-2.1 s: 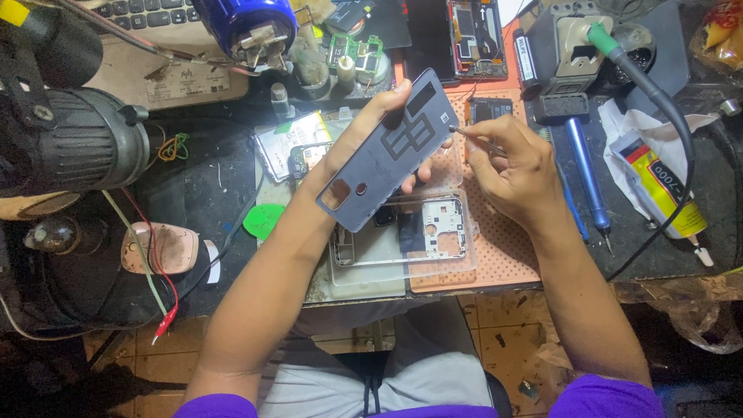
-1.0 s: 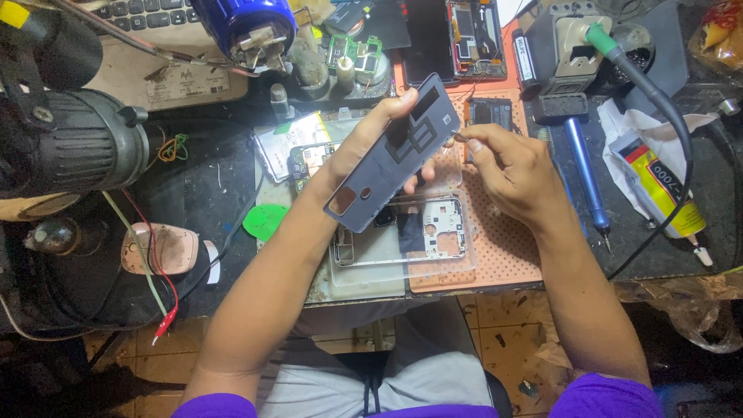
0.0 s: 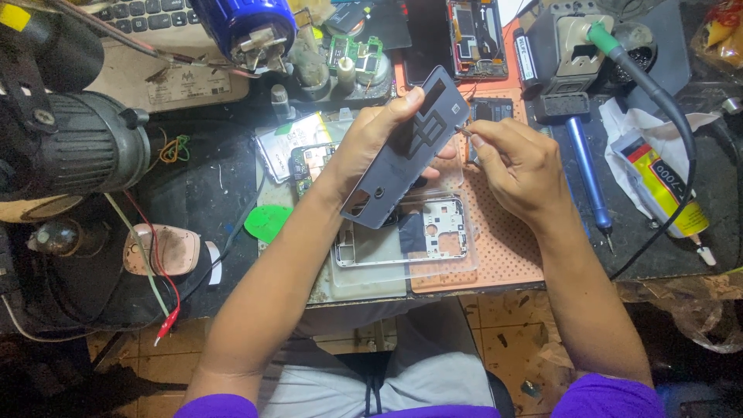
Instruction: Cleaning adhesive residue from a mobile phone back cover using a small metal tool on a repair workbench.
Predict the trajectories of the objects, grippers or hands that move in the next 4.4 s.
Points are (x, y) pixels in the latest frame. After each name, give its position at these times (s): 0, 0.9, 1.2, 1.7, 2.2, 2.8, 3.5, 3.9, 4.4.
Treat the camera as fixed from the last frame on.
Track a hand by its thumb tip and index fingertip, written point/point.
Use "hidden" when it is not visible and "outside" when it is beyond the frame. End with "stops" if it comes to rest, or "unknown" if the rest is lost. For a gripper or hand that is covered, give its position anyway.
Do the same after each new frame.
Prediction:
grey-blue phone back cover: (405, 147) (405, 144) (408, 143) (405, 143) (406, 140) (409, 141) (411, 133) stops

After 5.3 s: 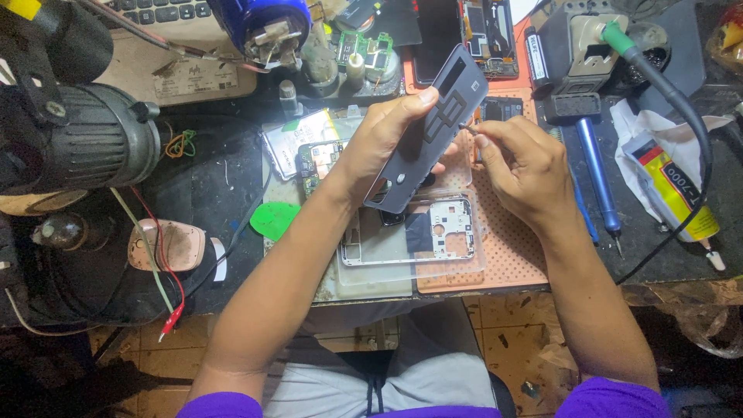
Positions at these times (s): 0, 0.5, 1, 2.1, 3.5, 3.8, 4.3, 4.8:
grey-blue phone back cover: (426, 128) (426, 126) (425, 125) (426, 125) (447, 110) stops

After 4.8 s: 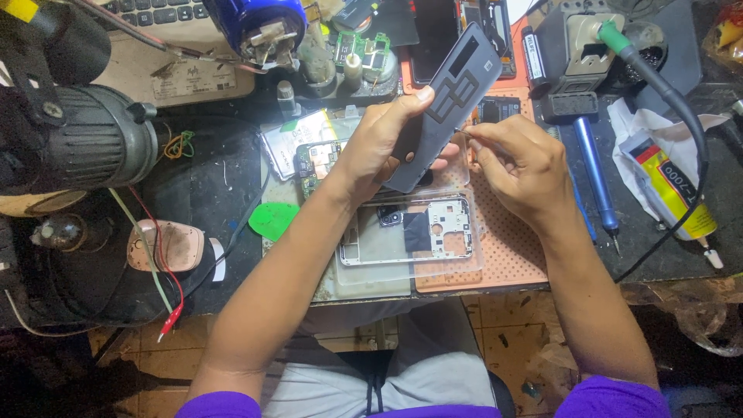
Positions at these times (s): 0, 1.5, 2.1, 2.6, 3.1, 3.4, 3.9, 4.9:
grey-blue phone back cover: (442, 108) (440, 105) (441, 102) (437, 100) (435, 97) stops
small thin metal scraping tool: (477, 139) (466, 143) (465, 146) (462, 152) stops
left hand: (433, 87)/(452, 126) (431, 87)/(450, 130) (431, 85)/(450, 138) (428, 80)/(444, 140) (429, 78)/(442, 143) (428, 73)/(440, 139) (424, 74)/(435, 141) (411, 77)/(437, 115)
right hand: (474, 140)/(466, 135) (474, 143)/(460, 137) (470, 145)/(458, 141) (464, 152)/(452, 144) (460, 158)/(448, 148) (463, 153)/(456, 143) (461, 158)/(450, 148) (464, 161)/(450, 145)

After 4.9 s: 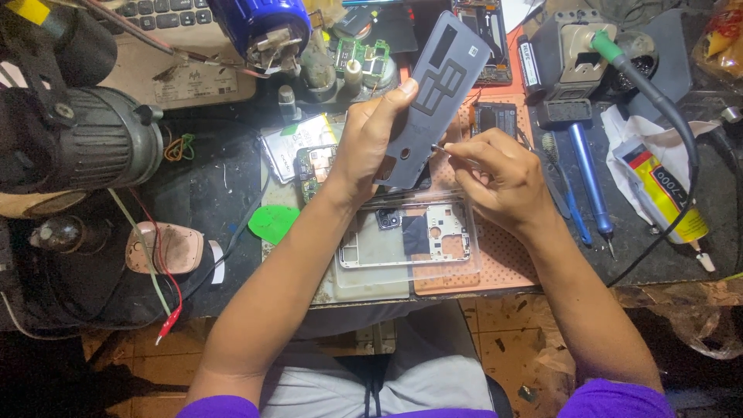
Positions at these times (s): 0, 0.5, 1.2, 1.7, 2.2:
left hand: (411, 81)/(437, 119) (420, 77)/(435, 133) (419, 73)/(431, 131) (414, 68)/(423, 129) (406, 74)/(426, 115)

